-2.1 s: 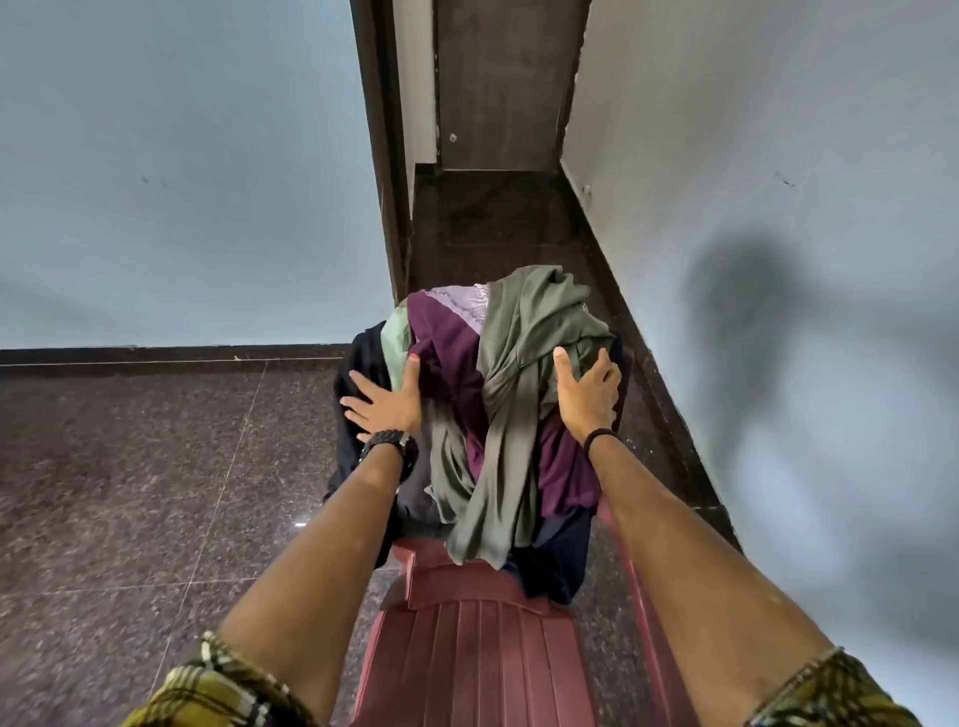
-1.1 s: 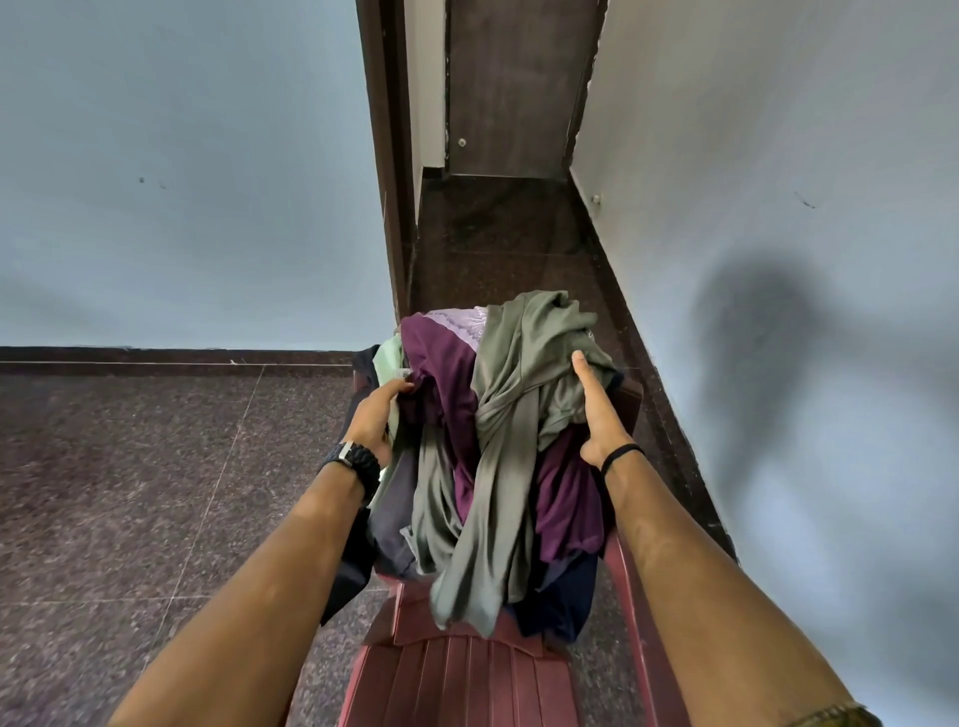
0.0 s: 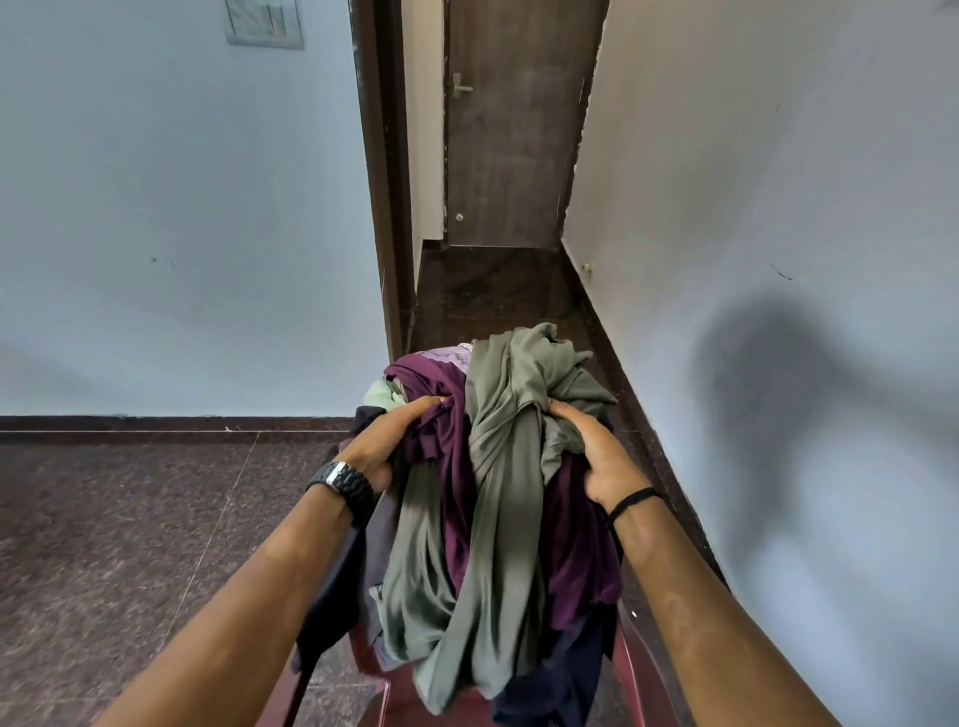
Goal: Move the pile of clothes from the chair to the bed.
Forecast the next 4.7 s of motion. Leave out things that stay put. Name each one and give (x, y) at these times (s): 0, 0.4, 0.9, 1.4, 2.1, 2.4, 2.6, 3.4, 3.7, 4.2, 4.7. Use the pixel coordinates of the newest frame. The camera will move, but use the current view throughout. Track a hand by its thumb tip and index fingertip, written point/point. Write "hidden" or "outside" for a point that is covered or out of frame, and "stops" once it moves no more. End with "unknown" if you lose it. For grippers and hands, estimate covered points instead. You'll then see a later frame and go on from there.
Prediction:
pile of mixed clothes: (479, 502) (473, 444) (357, 485) hidden hidden hidden hidden hidden hidden hidden hidden
green printed T-shirt: (509, 472) (521, 413) (452, 465) hidden hidden hidden hidden hidden hidden hidden hidden
left hand: (449, 403)/(463, 412) (441, 327)/(460, 339) (177, 175)/(289, 194) unknown
right hand: (538, 402)/(528, 411) (565, 333)/(556, 337) (598, 192)/(568, 178) unknown

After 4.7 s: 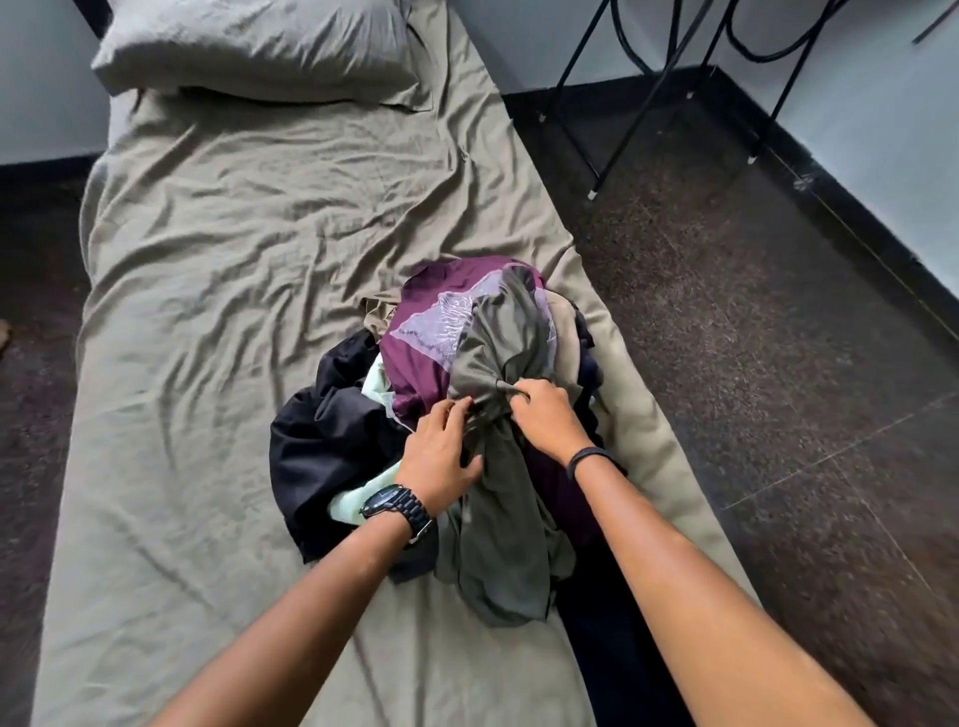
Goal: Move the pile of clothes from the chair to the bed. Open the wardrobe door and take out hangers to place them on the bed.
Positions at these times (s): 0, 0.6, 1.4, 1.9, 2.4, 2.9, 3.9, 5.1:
green printed T-shirt: (502, 420) (638, 507) hidden hidden hidden hidden hidden hidden
left hand: (482, 453)/(464, 392) (592, 431)/(578, 416) outside outside unknown
right hand: (517, 397)/(510, 413) (688, 443)/(692, 397) unknown

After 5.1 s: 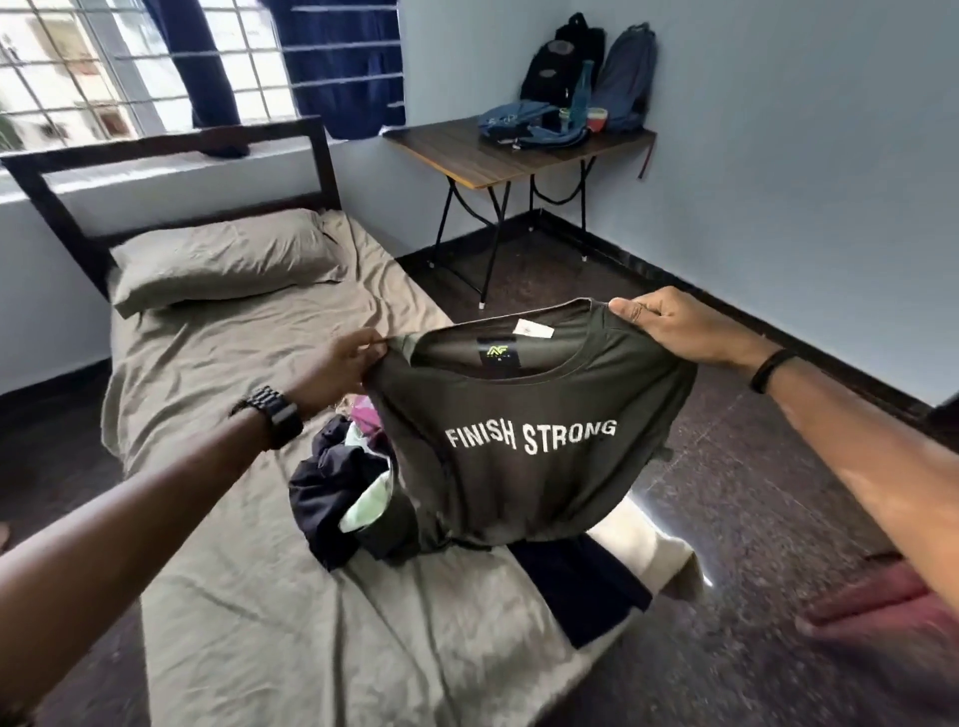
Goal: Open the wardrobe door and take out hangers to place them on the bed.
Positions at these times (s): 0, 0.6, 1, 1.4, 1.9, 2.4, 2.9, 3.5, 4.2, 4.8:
green printed T-shirt: (527, 450) (493, 512) (487, 517) (484, 523) (484, 523) hidden hidden hidden hidden hidden
left hand: (382, 351)/(383, 359) (421, 389)/(416, 397) (406, 408)/(398, 417) (461, 450)/(453, 426) (707, 521)/(707, 506) outside unknown
right hand: (605, 299)/(632, 340) (604, 396)/(611, 401) (538, 405)/(542, 402) (533, 455)/(530, 437) (757, 548)/(762, 536) outside unknown

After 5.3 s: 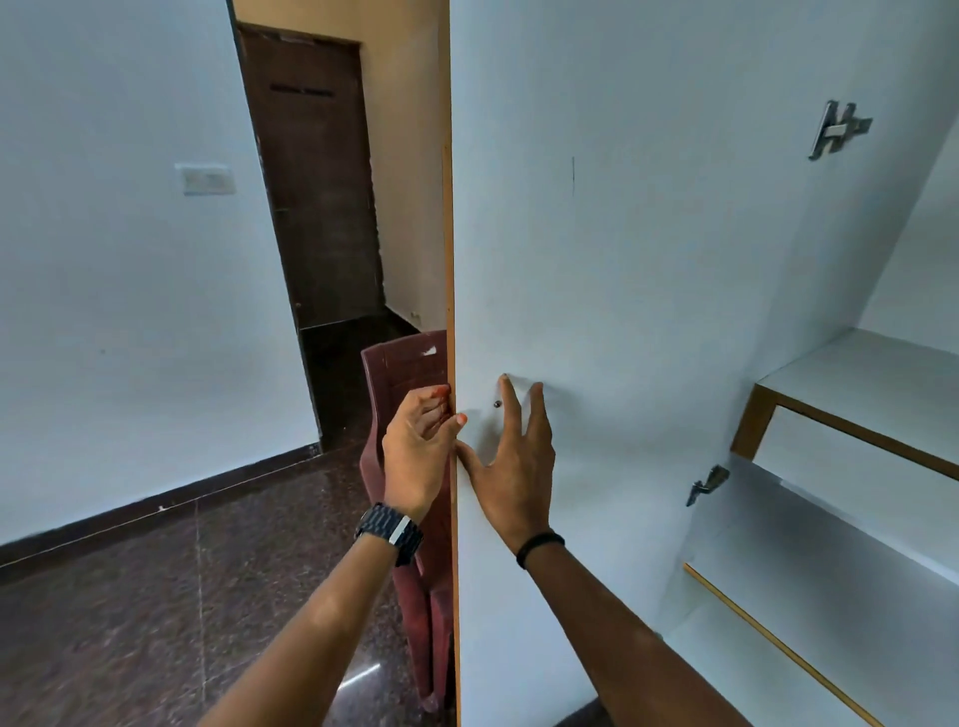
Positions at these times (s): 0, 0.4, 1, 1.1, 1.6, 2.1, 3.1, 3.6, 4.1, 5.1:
left hand: (463, 417)/(449, 390) (471, 431)/(457, 396) outside outside outside outside unknown
right hand: (451, 445)/(506, 378) (493, 450)/(526, 382) outside outside outside outside unknown

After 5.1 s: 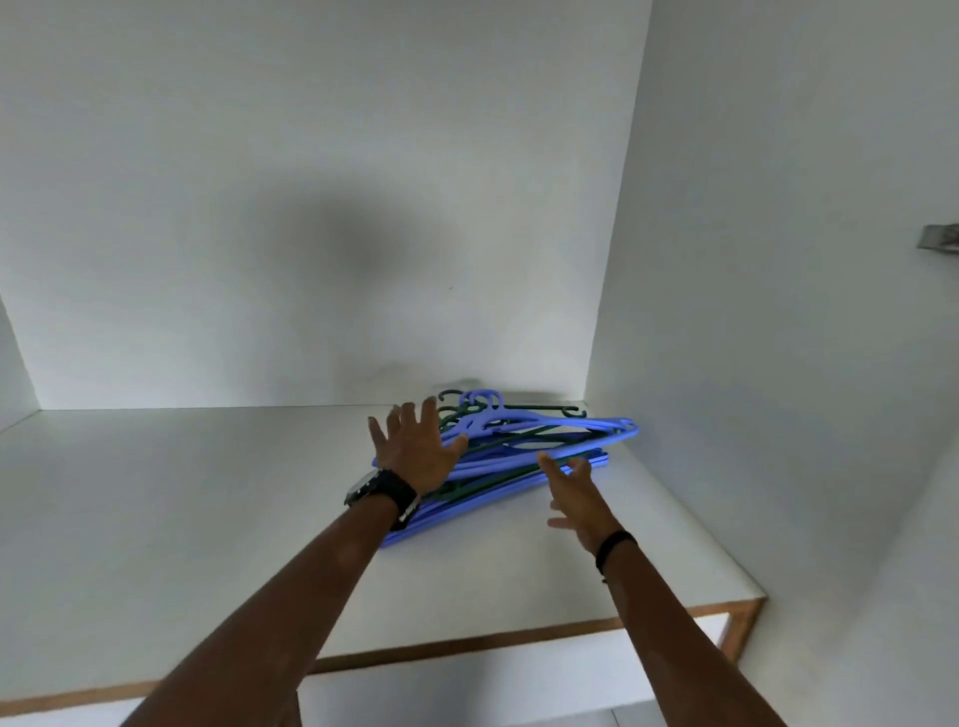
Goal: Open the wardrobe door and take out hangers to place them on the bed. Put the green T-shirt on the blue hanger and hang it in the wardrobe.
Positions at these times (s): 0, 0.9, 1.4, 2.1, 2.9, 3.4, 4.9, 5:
bunch of blue and green hangers: (494, 457) (475, 447) (423, 474) hidden hidden hidden hidden hidden
left hand: (461, 431)/(428, 395) (463, 442)/(448, 451) (402, 496)/(397, 455) unknown
right hand: (537, 453)/(569, 458) (482, 422)/(512, 449) (413, 457)/(482, 469) unknown

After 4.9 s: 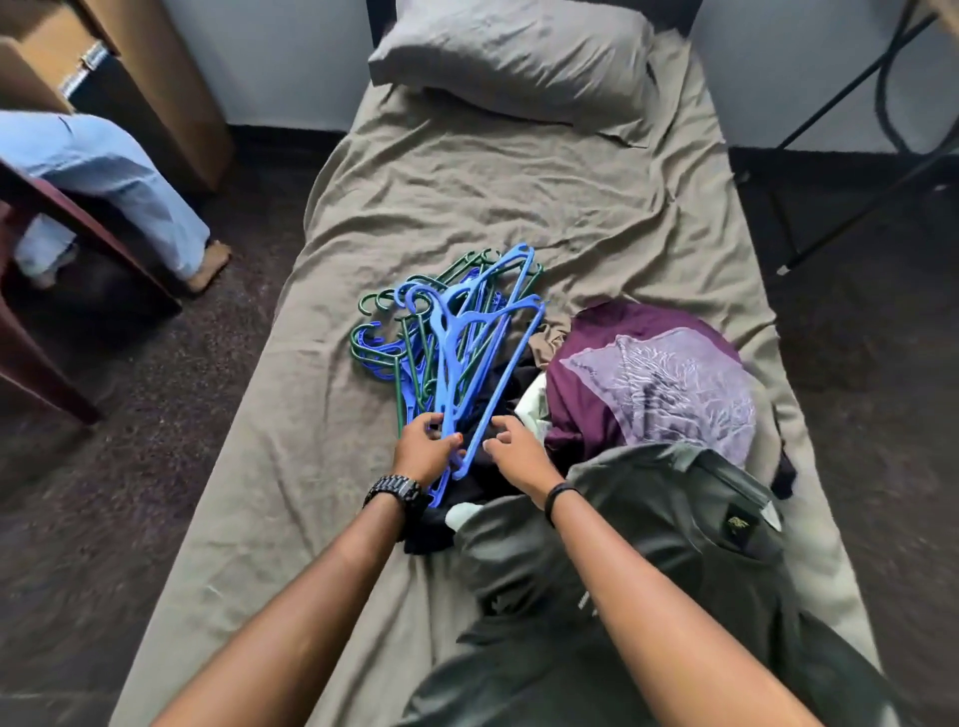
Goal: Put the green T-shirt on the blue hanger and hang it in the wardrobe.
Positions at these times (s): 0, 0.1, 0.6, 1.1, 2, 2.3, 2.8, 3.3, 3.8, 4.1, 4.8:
green printed T-shirt: (614, 615) (614, 615) (614, 615) (614, 615) (614, 615) (606, 688) (607, 686) (617, 685) (627, 696) (617, 703) (581, 696)
blue plastic hanger: (479, 375) (476, 373) (752, 472) (913, 631) (918, 578) (914, 575) outside (941, 592) (888, 560) (781, 538) (663, 486)
left hand: (453, 443)/(441, 425) (457, 459)/(444, 441) (542, 565)/(566, 528) (660, 515)/(662, 489) (654, 451)/(647, 447) (642, 449)/(640, 450) (648, 485)/(639, 455) (645, 461)/(645, 456) (706, 502)/(703, 485) (673, 523)/(668, 479) (615, 488)/(602, 459)
right hand: (486, 443)/(485, 425) (499, 460)/(496, 445) (809, 503)/(882, 426) outside outside outside outside outside (938, 579)/outside (814, 536)/(890, 598) (723, 559)/(725, 560)

